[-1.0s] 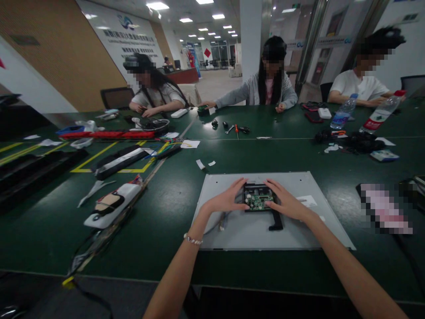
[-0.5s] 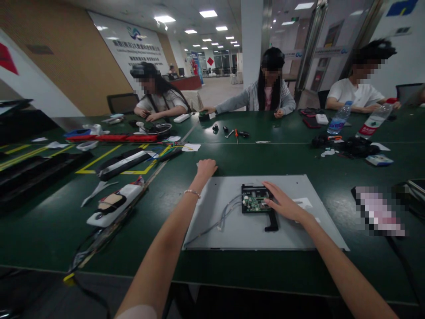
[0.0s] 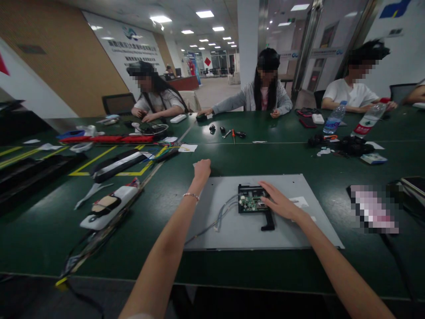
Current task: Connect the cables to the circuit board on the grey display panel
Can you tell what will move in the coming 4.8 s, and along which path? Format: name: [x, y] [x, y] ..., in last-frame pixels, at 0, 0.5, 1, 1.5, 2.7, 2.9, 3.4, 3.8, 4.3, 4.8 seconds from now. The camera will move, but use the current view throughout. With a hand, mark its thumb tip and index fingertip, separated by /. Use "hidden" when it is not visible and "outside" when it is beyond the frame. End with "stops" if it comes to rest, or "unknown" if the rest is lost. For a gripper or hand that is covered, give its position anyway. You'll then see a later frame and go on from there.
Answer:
short white tape piece: [243, 183] [266, 193] [267, 190] [267, 188] hidden hidden [259, 184] stops
long white tape strip: [197, 168] [197, 168] [197, 168] [197, 168] [197, 168] [197, 168] [197, 168] [196, 169] [207, 167] [219, 178]
grey cable bundle: [222, 212] [222, 212] [222, 212] [222, 212] [222, 212] [222, 212] [222, 212] [222, 212] [222, 212] [213, 219]
left hand: [209, 164]/[211, 166] [256, 193]/[261, 190] [258, 200]/[264, 193] [244, 192]/[247, 184] [243, 195]/[245, 183] [243, 195]/[243, 181] [228, 181]/[230, 174] [197, 180]/[204, 175] [206, 173]/[211, 169] [238, 194]/[239, 200]
right hand: [264, 199]/[259, 183] [261, 197]/[255, 186] [264, 195]/[260, 195] [270, 191]/[264, 185] [260, 184]/[255, 184] [261, 188]/[255, 188] [263, 188]/[257, 186] [264, 188]/[258, 187] [264, 187]/[257, 183] [246, 201]/[242, 193]

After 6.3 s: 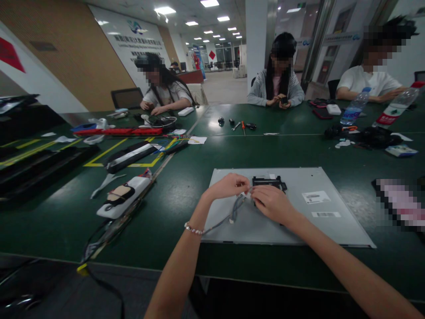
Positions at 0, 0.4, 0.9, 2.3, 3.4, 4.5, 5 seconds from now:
grey display panel: [278, 207] [278, 207] [278, 207] [278, 207] [278, 207] [260, 202] [232, 188]
long white tape strip: [247, 195] [242, 202] [242, 202] hidden [244, 198] [199, 183] [199, 183]
grey cable bundle: [236, 205] [235, 207] [235, 208] [249, 195] [249, 195] [191, 186] [191, 186]
left hand: [247, 188]/[248, 194] [240, 197]/[239, 200] [240, 195]/[238, 198] [244, 204]/[244, 196] [243, 208]/[242, 196] [233, 205]/[234, 193] [234, 205]/[235, 192]
right hand: [255, 199]/[249, 199] [249, 211]/[244, 210] [248, 213]/[245, 212] [245, 249]/[240, 220] [268, 252]/[255, 233] [318, 242]/[315, 219] [279, 223]/[275, 208]

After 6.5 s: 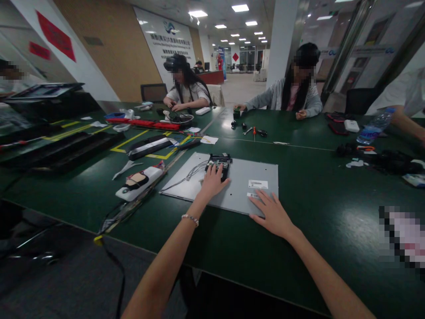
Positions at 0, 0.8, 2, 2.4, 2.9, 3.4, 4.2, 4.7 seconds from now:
grey display panel: [226, 183] hidden [223, 179] [221, 181] [225, 187] [239, 195] [271, 210] [278, 209]
green circuit board in black bracket: [218, 166] [217, 164] [217, 164] [217, 164] [217, 164] [217, 164] [217, 164] [262, 183]

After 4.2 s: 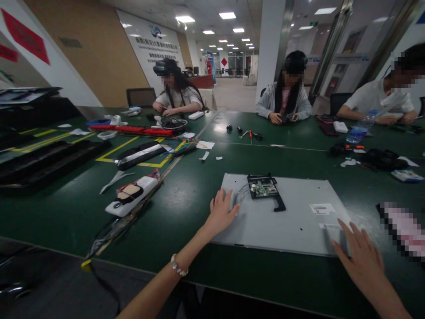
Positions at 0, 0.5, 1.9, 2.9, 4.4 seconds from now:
green circuit board in black bracket: [264, 189] [266, 187] [279, 202] stops
left hand: [239, 205]/[233, 191] [261, 197]/[259, 174] [218, 158]/[218, 154] unknown
right hand: [335, 242]/[340, 224] [330, 245]/[330, 227] [330, 247]/[329, 228] [330, 239]/[330, 222] [289, 187]/[285, 187]

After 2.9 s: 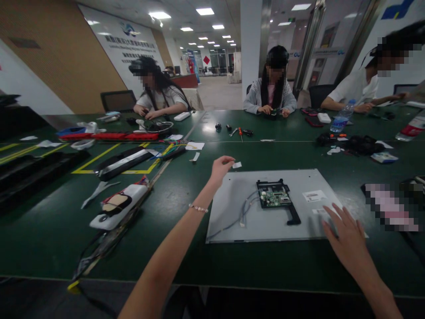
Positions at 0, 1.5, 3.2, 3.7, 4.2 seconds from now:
long white tape strip: [196, 157] [196, 157] [196, 157] [206, 163] [217, 169]
right hand: [323, 224]/[322, 209] [282, 180]/[277, 180] [279, 179]/[275, 179] [296, 175]/[290, 175] [297, 173]/[293, 174]

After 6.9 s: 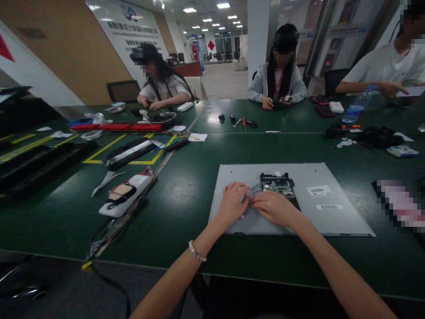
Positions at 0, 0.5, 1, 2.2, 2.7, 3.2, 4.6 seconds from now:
grey display panel: [284, 198] [284, 198] [284, 198] [262, 197] [237, 188] [219, 181] hidden
long white tape strip: [250, 195] [251, 196] [253, 202] [231, 192] [231, 192] [231, 192] [191, 164]
grey cable bundle: [246, 198] [246, 199] [246, 199] [225, 198] stops
left hand: [246, 197]/[251, 191] [249, 199]/[251, 192] [250, 200]/[251, 192] [223, 228]/[224, 216] [223, 230]/[224, 219] [225, 229]/[228, 217] [185, 170]/[186, 172]
right hand: [258, 209]/[253, 211] [256, 209]/[253, 211] [260, 242]/[254, 222] [312, 238]/[304, 215] [274, 222]/[263, 204] [249, 212]/[242, 196] unknown

